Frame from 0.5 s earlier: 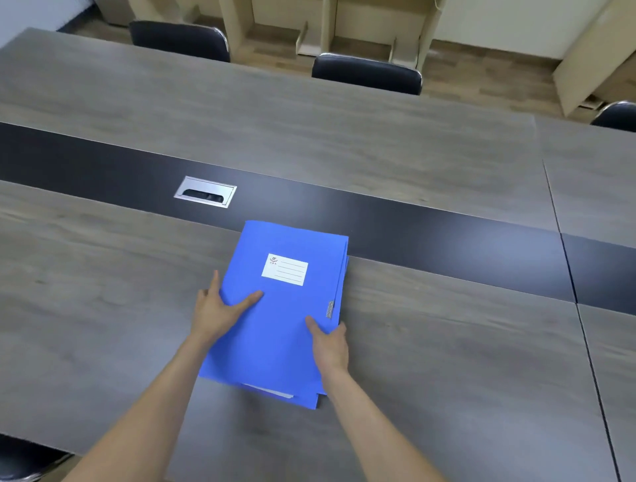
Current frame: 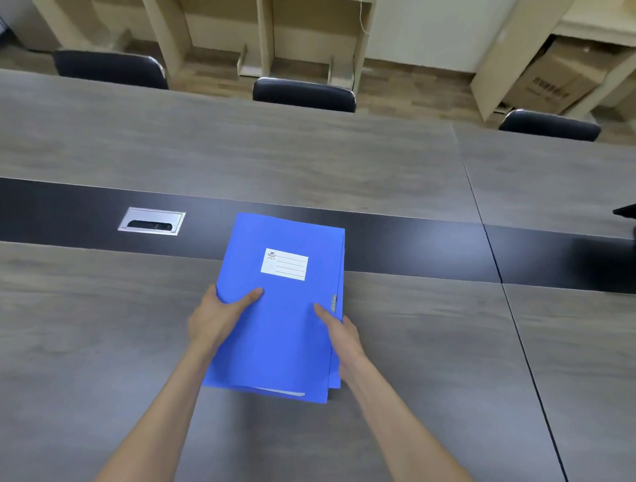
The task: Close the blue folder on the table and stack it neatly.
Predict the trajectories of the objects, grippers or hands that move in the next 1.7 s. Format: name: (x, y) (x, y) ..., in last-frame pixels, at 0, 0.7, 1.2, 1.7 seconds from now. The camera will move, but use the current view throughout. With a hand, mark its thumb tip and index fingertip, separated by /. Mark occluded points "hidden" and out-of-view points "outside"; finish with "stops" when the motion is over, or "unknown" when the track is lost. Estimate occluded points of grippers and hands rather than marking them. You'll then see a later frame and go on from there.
stack of blue folders: (279, 304) (616, 386) (621, 349) (617, 352)
left hand: (260, 288)/(235, 287) (604, 363)/(557, 349) (612, 336)/(567, 325) (602, 346)/(567, 340)
right hand: (311, 307)/(317, 310) outside outside outside

